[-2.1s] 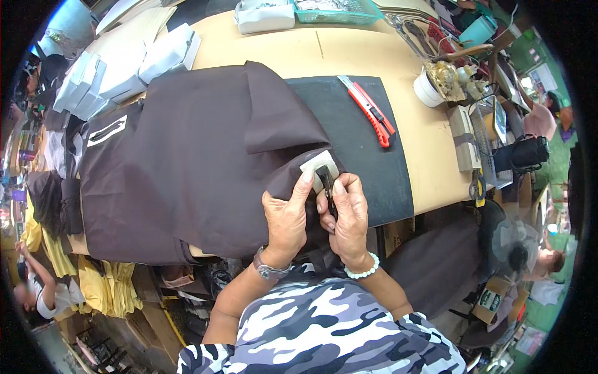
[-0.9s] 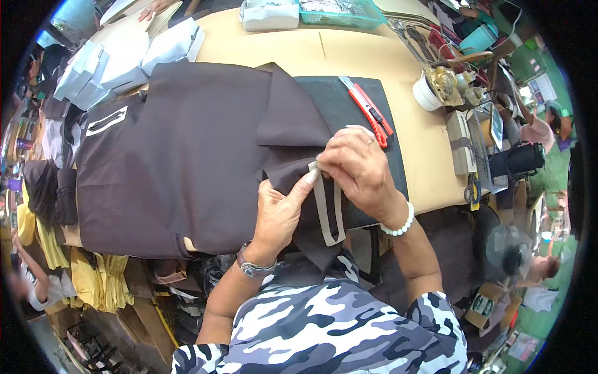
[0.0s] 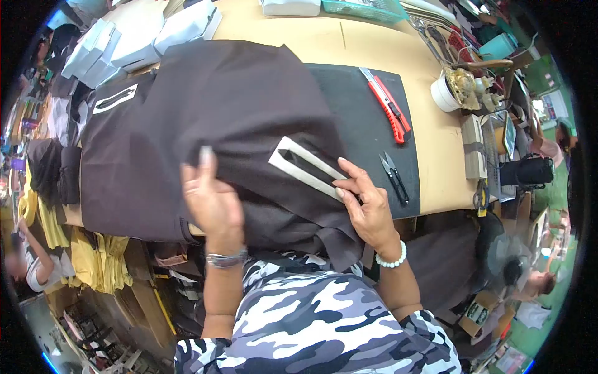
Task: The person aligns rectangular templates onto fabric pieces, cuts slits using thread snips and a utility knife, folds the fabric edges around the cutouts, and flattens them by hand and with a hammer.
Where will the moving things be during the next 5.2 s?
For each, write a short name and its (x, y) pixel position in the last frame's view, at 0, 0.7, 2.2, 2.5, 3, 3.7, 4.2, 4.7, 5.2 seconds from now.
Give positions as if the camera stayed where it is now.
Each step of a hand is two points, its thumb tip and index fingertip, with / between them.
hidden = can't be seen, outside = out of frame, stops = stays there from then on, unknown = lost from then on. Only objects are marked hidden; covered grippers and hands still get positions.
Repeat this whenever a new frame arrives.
dark brown fabric panel: (257, 145) (243, 133) (236, 130) (230, 131) (224, 133) (225, 139) (214, 122) (213, 123) (259, 141)
left hand: (208, 153)/(199, 143) (298, 184)/(302, 176) (258, 177)/(252, 167) (253, 175)/(247, 160) (244, 181)/(239, 157) (242, 231)/(240, 208) (172, 186)/(166, 164) (161, 194)/(127, 179) (195, 247)/(186, 223)
right hand: (342, 192)/(342, 161) (335, 194)/(329, 175) (294, 175)/(306, 128) (291, 173)/(296, 127) (280, 192)/(296, 123) (275, 57)/(281, 58) (342, 43)/(348, 35) (296, 22)/(308, 12) (402, 141)/(388, 121)

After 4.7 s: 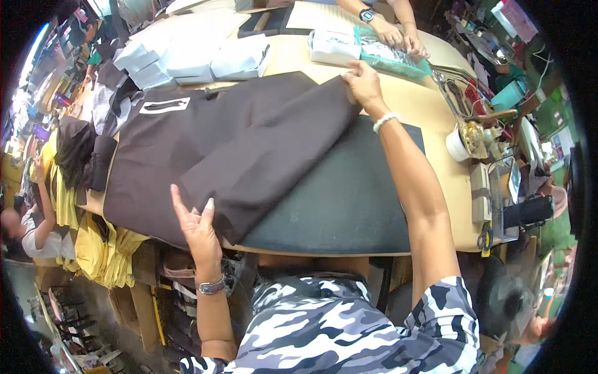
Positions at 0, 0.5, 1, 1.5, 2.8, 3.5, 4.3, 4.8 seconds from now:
dark brown fabric panel: (266, 150) (305, 172) (324, 175) (328, 164) (319, 169) (312, 179) (301, 188) (298, 185)
left hand: (210, 201)/(177, 181) (229, 255)/(224, 233) (317, 201)/(320, 190) (333, 188)/(328, 187) (322, 202)/(323, 195) (289, 213)/(286, 208) (278, 220)/(270, 207) (258, 219)/(246, 199)
right hand: (342, 74)/(351, 65) (418, 184)/(408, 167) (353, 184)/(350, 174) (352, 194)/(351, 180) (334, 189)/(340, 161) (329, 197)/(333, 158) (291, 206)/(287, 172) (287, 209)/(286, 170)

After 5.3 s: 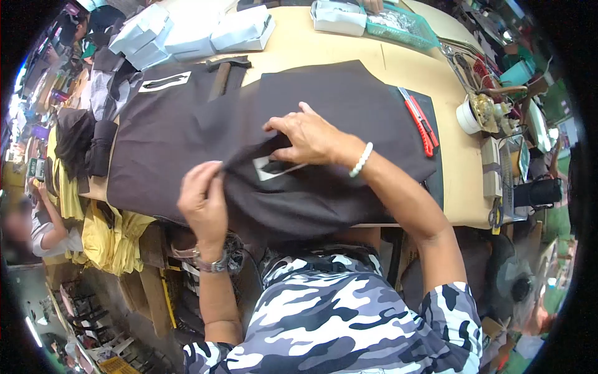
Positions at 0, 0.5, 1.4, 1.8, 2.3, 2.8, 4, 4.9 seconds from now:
dark brown fabric panel: (308, 164) (210, 161) (159, 196) (197, 274) (153, 208) (188, 151) (180, 150) (178, 153)
wooden-handled hammer: (221, 79) (221, 79) (221, 79) (221, 79) (221, 79) (221, 79) (240, 65) (199, 89)
left hand: (214, 175)/(212, 164) (99, 265)/(94, 255) (112, 294)/(112, 295) (148, 327)/(149, 325) (69, 160)/(62, 164) (137, 82)/(118, 83) (189, 74)/(174, 73) (195, 75)/(174, 75)
right hand: (279, 155)/(273, 129) (206, 157)/(217, 130) (128, 215)/(128, 203) (209, 334)/(204, 328) (159, 139)/(157, 131) (215, 94)/(206, 92) (228, 90)/(240, 69) (194, 79)/(199, 58)

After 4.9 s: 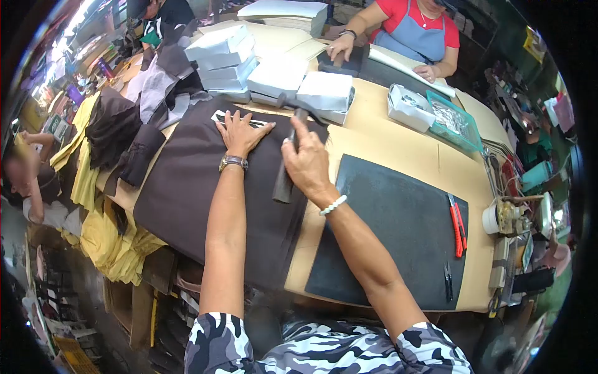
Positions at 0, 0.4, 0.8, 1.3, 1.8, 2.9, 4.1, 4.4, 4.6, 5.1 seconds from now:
wooden-handled hammer: (290, 152) (310, 160) (317, 164) (317, 164) (317, 164) (317, 164) (317, 164) (317, 164) hidden hidden
dark brown fabric panel: hidden hidden (452, 362) (452, 362) (452, 362) (395, 242) (252, 292) (215, 163) (328, 195) (390, 241)
left hand: (273, 127)/(247, 115) (271, 127)/(250, 113) (267, 115)/(254, 89) (357, 168)/(359, 139) (400, 220)/(405, 189) (403, 300)/(405, 261) (95, 252)/(91, 223) (321, 130)/(351, 117) (404, 161)/(423, 159) (434, 220)/(438, 215)
right hand: (290, 142)/(299, 120) (298, 184)/(315, 154) (465, 319)/(466, 317) (457, 360)/(458, 373) (467, 364)/(463, 368) (423, 271)/(440, 258) outside/(273, 361) (476, 312)/(491, 309) (451, 333)/(463, 340) (446, 346)/(458, 344)

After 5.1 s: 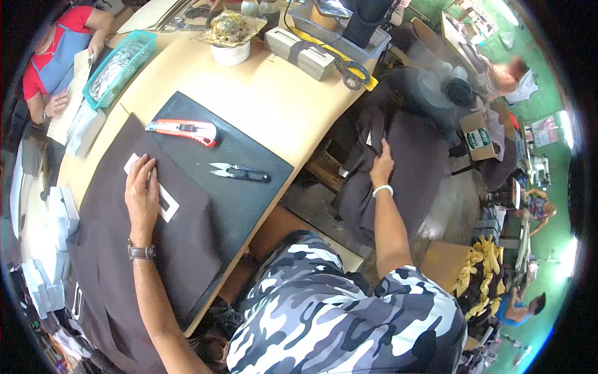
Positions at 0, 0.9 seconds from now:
right hand: (377, 155)/(385, 139) (353, 150)/(369, 139)

